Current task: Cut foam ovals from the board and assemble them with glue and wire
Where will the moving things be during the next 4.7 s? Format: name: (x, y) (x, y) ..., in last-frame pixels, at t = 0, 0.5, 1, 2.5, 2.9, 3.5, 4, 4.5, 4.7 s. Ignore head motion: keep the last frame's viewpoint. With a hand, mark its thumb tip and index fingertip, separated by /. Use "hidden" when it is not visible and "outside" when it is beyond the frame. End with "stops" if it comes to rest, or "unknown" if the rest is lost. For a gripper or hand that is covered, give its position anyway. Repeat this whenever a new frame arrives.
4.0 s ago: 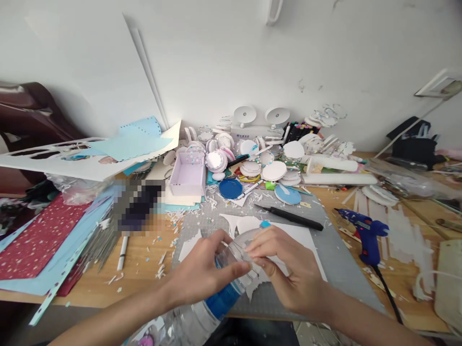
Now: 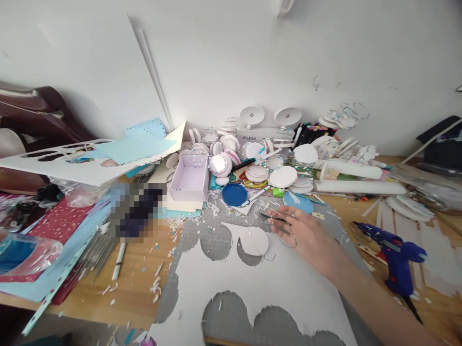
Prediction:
thin coiled metal wire: (273, 235) (277, 230) (273, 238) (290, 254) (295, 242) (252, 235) (267, 237) (259, 228) (257, 224)
white foam oval: (254, 240) (254, 240) (254, 240) (254, 240) (251, 233) (229, 228) (232, 231) (227, 222) (224, 221)
right hand: (294, 210)/(283, 210) (301, 212)/(283, 205) (293, 214)/(278, 227) (287, 225)/(285, 232) (293, 214)/(291, 220) (248, 230)/(251, 243) (254, 231)/(253, 240) (257, 228)/(259, 217) (260, 242)/(267, 206)

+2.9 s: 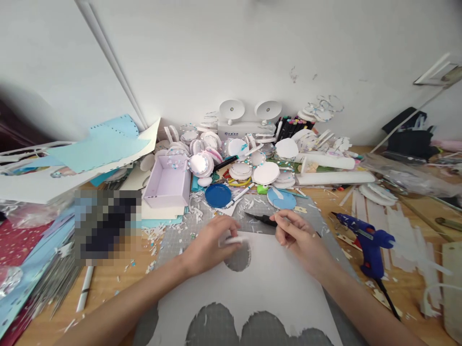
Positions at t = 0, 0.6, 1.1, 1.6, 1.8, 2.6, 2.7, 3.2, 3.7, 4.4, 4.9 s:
thin coiled metal wire: (278, 245) (232, 237) (246, 238) (237, 229) (233, 225) (243, 231) (243, 231) (249, 227) (247, 228) (249, 225) (251, 222)
white foam oval: (235, 239) (209, 238) (213, 241) (207, 232) (204, 231) (213, 238) (213, 239) (212, 236) (222, 236) (220, 233) (209, 224)
left hand: (243, 245)/(236, 239) (223, 242)/(226, 226) (213, 233)/(228, 227) (216, 241)/(221, 215) (221, 246)/(215, 212) (231, 259)/(225, 219) (231, 259)/(226, 219) (207, 219)/(224, 217) (223, 251)/(222, 214) (220, 245)/(220, 212) (196, 216)/(208, 206)
right hand: (276, 216)/(274, 222) (231, 237)/(235, 249) (237, 237)/(238, 246) (240, 233)/(242, 221) (243, 252)/(250, 210) (235, 259)/(247, 211) (235, 260)/(247, 212) (242, 246)/(253, 207) (240, 255)/(250, 213) (239, 244)/(253, 209) (268, 226)/(274, 200)

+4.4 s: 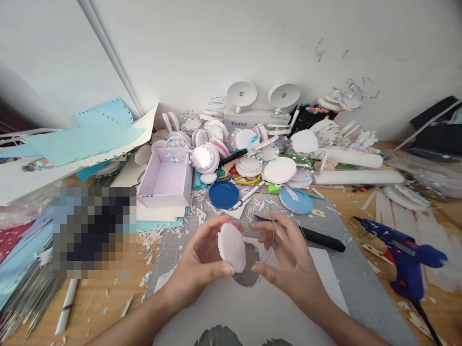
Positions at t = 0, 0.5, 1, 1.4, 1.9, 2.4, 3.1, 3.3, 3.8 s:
thin coiled metal wire: (273, 242) (273, 236) (268, 247) (263, 257) (257, 270) stops
white foam oval: (232, 248) (215, 235) (228, 268) (230, 260) (229, 257) (232, 262) stops
blue hot glue gun: (404, 253) (404, 253) (453, 248) outside (290, 235) (295, 246) (295, 247) (295, 247) (295, 253)
left hand: (234, 268)/(231, 220) (200, 225)/(215, 211) (211, 256)/(233, 231) (219, 274)/(235, 229) (226, 286)/(230, 230) (229, 295)/(235, 235) (228, 298)/(237, 239) (228, 295)/(236, 238) (227, 289)/(236, 238)
right hand: (254, 261)/(269, 215) (289, 237)/(295, 205) unknown

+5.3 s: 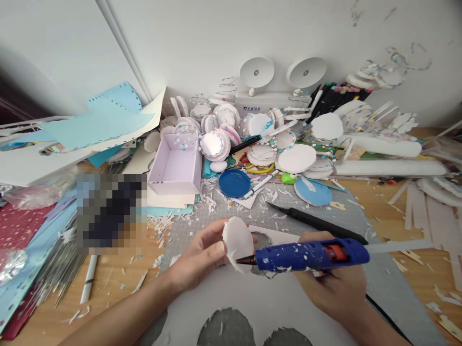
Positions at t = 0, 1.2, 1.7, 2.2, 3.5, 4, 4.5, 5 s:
white foam oval: (238, 244) (229, 243) (227, 241) (226, 241) (237, 244) (245, 252) (248, 258) (249, 264)
blue hot glue gun: (312, 257) (312, 259) (313, 255) (319, 255) (318, 261) (322, 262) (326, 261) (325, 251)
left hand: (223, 244)/(245, 226) (211, 218)/(245, 232) (210, 217)/(243, 229) (208, 216)/(243, 231) (222, 244)/(245, 228) (235, 262)/(251, 231) (238, 277)/(256, 240) (236, 286)/(259, 241)
right hand: (294, 252)/(297, 253) (301, 251)/(302, 255) (302, 247)/(304, 251) (295, 251)/(305, 247) (297, 252)/(304, 255) (300, 252)/(308, 260) (300, 253)/(305, 251) (298, 249)/(304, 245)

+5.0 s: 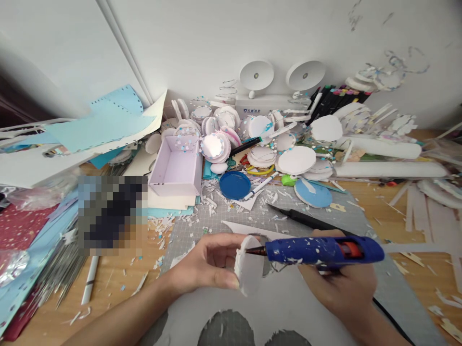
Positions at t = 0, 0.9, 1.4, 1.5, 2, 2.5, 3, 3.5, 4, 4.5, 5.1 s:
thin coiled metal wire: (278, 266) (278, 266) (295, 237) (311, 241) hidden hidden hidden hidden (308, 150) (313, 226) (287, 253)
white foam oval: (249, 265) (240, 262) (237, 255) (238, 254) (245, 267) (243, 258) (243, 255) (242, 255) (235, 251) (224, 242) (215, 243)
blue hot glue gun: (323, 252) (305, 231) (331, 222) (347, 222) (327, 251) (454, 232) (430, 242) stops
left hand: (237, 287)/(259, 243) (224, 275)/(254, 249) (221, 264)/(252, 241) (222, 260)/(249, 236) (230, 282)/(254, 247) (231, 264)/(251, 237) (229, 259)/(250, 233) (228, 258)/(248, 236) (219, 250)/(246, 234) (203, 240)/(235, 222) (190, 233)/(223, 225)
right hand: (298, 250)/(304, 247) (291, 244)/(304, 255) (301, 231)/(314, 243) (316, 234)/(329, 250) (320, 262)/(321, 266) (429, 243)/(427, 234) unknown

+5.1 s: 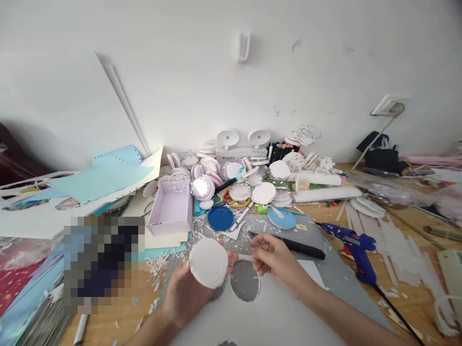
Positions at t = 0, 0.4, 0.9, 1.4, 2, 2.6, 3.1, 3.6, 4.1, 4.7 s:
thin coiled metal wire: (256, 259) (245, 262) (259, 255) (247, 262) (265, 269) (248, 296) (247, 298) (246, 294) stops
white foam oval: (209, 262) (201, 257) (208, 252) (210, 256) (219, 260) (228, 270) (231, 274) stops
left hand: (191, 256)/(214, 248) (185, 250)/(202, 240) (197, 246)/(208, 237) (196, 251)/(212, 240) (209, 274)/(221, 243) (225, 294)/(232, 249) (226, 299)/(235, 252) (227, 302)/(235, 254) (229, 305)/(233, 253) (231, 303)/(235, 253)
right hand: (247, 249)/(252, 247) (242, 262)/(242, 249) (260, 261)/(256, 228) (241, 288)/(232, 239) (252, 301)/(256, 245) (247, 333)/(246, 279) (244, 325)/(243, 284) (243, 315)/(243, 278) (243, 313)/(241, 268) (245, 311)/(240, 268)

